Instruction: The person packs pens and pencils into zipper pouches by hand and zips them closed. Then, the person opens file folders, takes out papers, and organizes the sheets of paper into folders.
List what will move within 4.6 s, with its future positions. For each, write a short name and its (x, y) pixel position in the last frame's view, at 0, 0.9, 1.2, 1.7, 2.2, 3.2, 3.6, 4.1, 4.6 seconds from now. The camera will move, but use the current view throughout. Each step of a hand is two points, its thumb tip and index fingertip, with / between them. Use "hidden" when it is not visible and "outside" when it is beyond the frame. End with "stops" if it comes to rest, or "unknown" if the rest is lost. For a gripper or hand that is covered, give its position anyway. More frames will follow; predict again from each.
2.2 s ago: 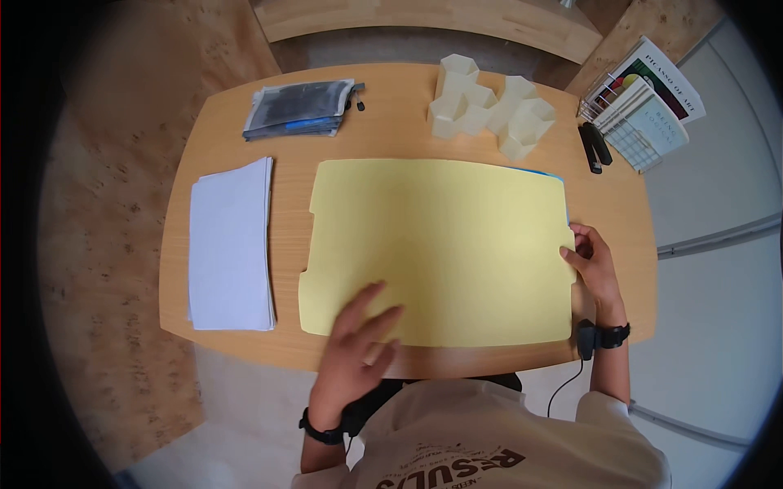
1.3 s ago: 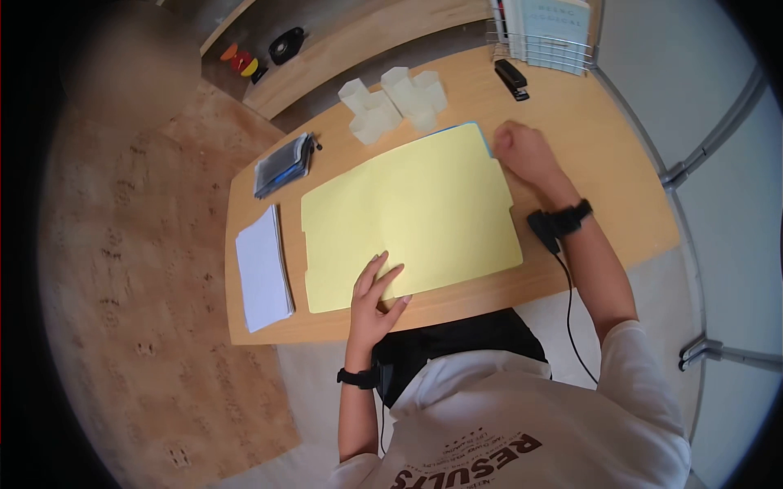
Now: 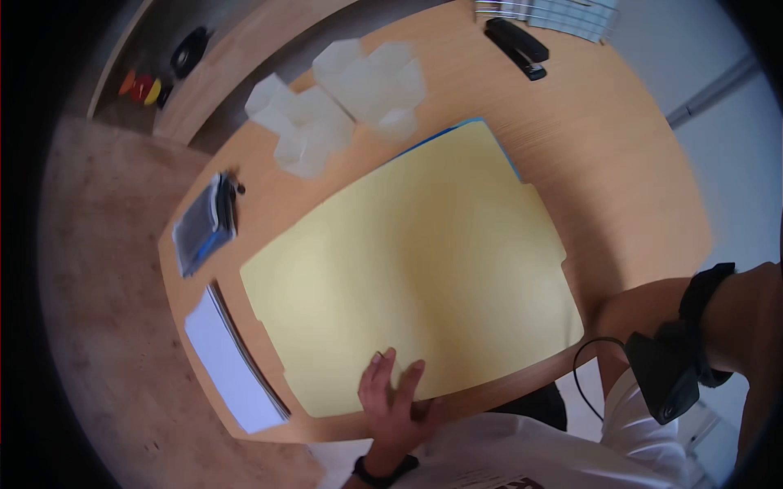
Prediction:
white paper sheet: (232, 363) (232, 363) (232, 363) (232, 363) (232, 363) (232, 363) (226, 363) (283, 328) (420, 301)
left hand: (438, 394)/(418, 363) (430, 395)/(413, 363) (431, 395)/(416, 362) (433, 399)/(417, 366) (440, 390)/(416, 361) (289, 399)/(255, 381) (259, 394)/(243, 389) (338, 394)/(326, 382) (439, 412)/(403, 368)

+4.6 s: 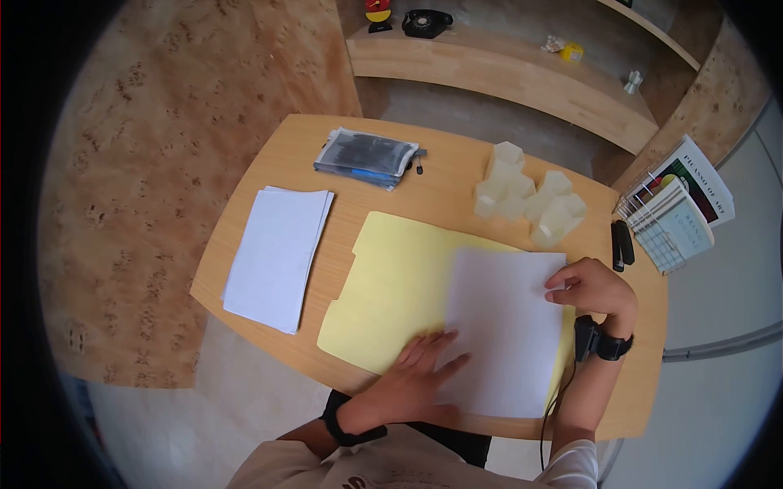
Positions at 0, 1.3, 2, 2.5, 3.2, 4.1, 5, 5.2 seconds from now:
white paper sheet: (278, 257) (278, 257) (278, 257) (278, 251) (292, 245) (463, 323) (511, 316) (512, 317)
left hand: (459, 400)/(468, 358) (441, 398)/(457, 362) (442, 399)/(460, 363) (304, 297)/(289, 273) (318, 298)/(316, 289) (471, 400)/(482, 388) (438, 396)/(450, 345) (440, 396)/(452, 345)
right hand: (551, 299)/(553, 290) (579, 288)/(583, 286) (590, 290)/(586, 283) (596, 285)/(591, 282) (583, 286)/(576, 270) (525, 287)/(542, 283) (578, 274)/(575, 262) (579, 274)/(576, 261)

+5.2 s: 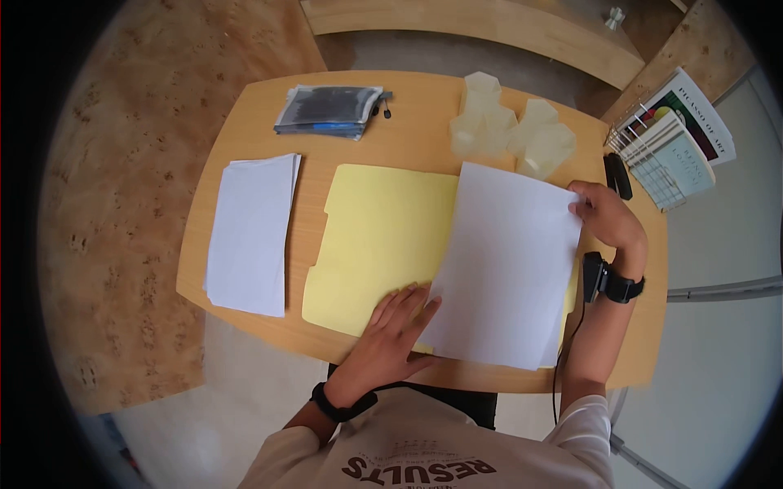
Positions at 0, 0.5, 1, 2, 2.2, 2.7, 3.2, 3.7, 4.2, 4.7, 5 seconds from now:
white paper sheet: (252, 232) (252, 232) (252, 232) (252, 232) (252, 232) (252, 232) (241, 232) (275, 263) (505, 255) (506, 257) (501, 261)
left hand: (436, 358)/(440, 301) (436, 358)/(447, 307) (443, 361)/(455, 323) (442, 360)/(455, 326) (439, 360)/(452, 326) (433, 359)/(445, 326) (274, 292)/(257, 273) (309, 347)/(309, 335) (414, 347)/(417, 284) (439, 356)/(438, 278) (437, 357)/(438, 282)
right hand: (575, 211)/(571, 197) (576, 209)/(575, 204) (566, 215)/(573, 199) (569, 209)/(571, 208) (567, 208)/(568, 209) (564, 203)/(569, 206) (553, 276)/(555, 262) (339, 325)/(345, 311) (558, 284)/(554, 282) (556, 283)/(551, 291) (550, 286)/(547, 294)

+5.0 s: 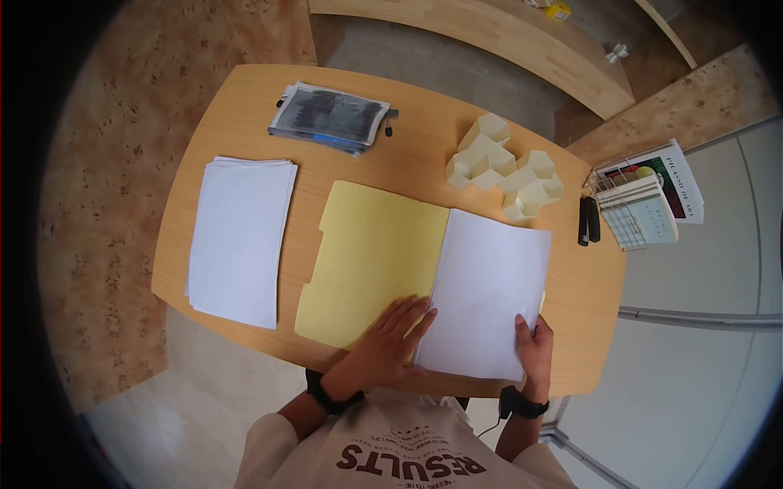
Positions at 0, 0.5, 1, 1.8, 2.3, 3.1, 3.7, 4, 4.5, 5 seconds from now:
white paper sheet: (241, 241) (241, 241) (241, 241) (241, 241) (244, 230) (261, 237) (479, 306) (488, 305) (502, 294) (494, 292)
white paper sheet: hidden hidden hidden hidden (275, 250) (292, 233) (259, 267) (253, 249) (244, 243) (244, 243)
left hand: (428, 373)/(433, 313) (425, 370)/(429, 315) (419, 371)/(425, 323) (275, 285)/(249, 258) (247, 287)/(245, 274) (282, 321)/(282, 307) (332, 313)/(318, 277) (286, 291)/(270, 257) (315, 292)/(302, 264) (439, 329)/(432, 298)
right hand: (521, 316)/(517, 321) (517, 318)/(515, 319) (516, 320)/(517, 319) (555, 332)/(556, 322) (528, 335)/(524, 327) (478, 340)/(472, 329) (524, 317)/(518, 318) (535, 314)/(530, 312) (540, 313)/(536, 310) (539, 309)/(534, 305)

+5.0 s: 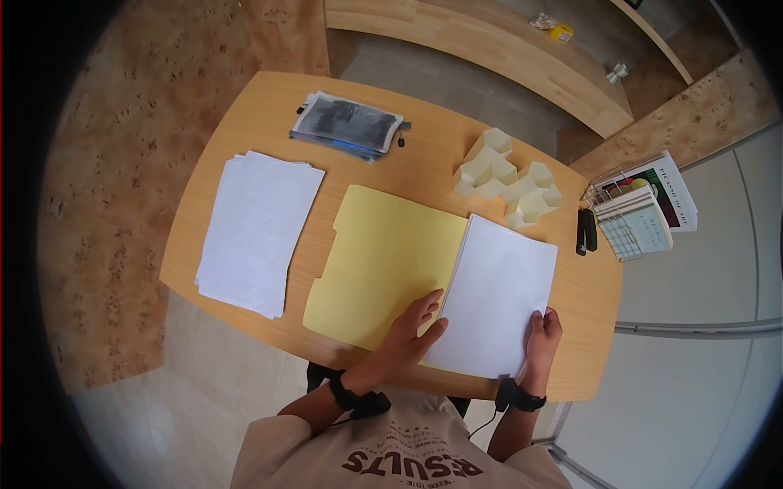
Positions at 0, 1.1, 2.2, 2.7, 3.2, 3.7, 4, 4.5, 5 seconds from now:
yellow file folder: (422, 274) (422, 274) (422, 274) (422, 274) (419, 281) (421, 278) (419, 277) (421, 280) (476, 297)
white paper sheet: (495, 295) (502, 307) (543, 280) (489, 302) stops
left hand: (444, 322)/(438, 294) (461, 323)/(458, 303) (466, 313)/(469, 291) (371, 292)/(360, 261) (340, 267)/(322, 240) (327, 257)/(331, 249) (329, 268)/(340, 253) (343, 284)/(360, 263) (444, 339)/(452, 305)
right hand: (538, 311)/(534, 308) (538, 325)/(542, 323) (546, 331)/(553, 318) (519, 332)/(524, 336) (515, 330)/(520, 336) (527, 326)/(519, 332) stops

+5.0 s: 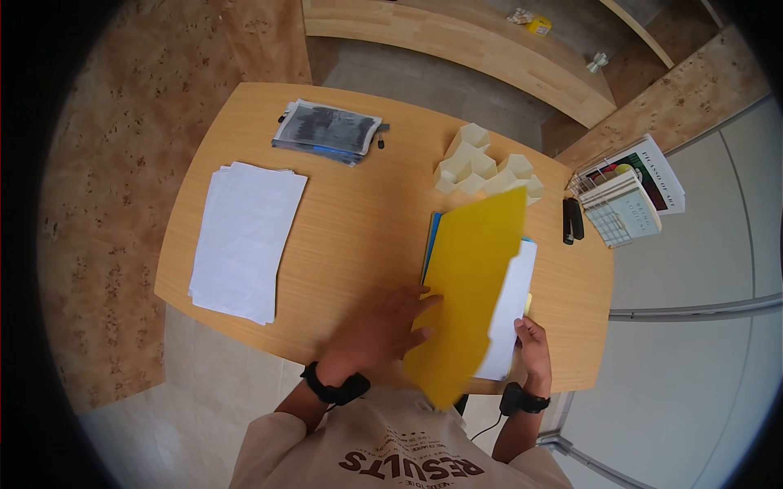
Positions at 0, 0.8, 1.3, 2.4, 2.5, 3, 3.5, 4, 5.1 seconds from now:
yellow file folder: (467, 293) (477, 303) (480, 307) (502, 309) (499, 312) (472, 303) (423, 289) (430, 287) (581, 311)
left hand: (430, 333)/(436, 299) (435, 337)/(440, 305) (431, 338)/(441, 308) (420, 331)/(424, 304) (420, 332)/(425, 302) (417, 337)/(414, 300) (369, 318)/(359, 279) (378, 315)/(359, 273) (377, 305)/(385, 280)
right hand: (517, 320)/(505, 323) (505, 332)/(504, 317) (509, 330)/(504, 317) (524, 347)/(529, 346) (520, 349)/(527, 348) (509, 334)/(515, 332) (466, 325)/(476, 324) (468, 323)/(480, 320) (518, 313)/(525, 297)

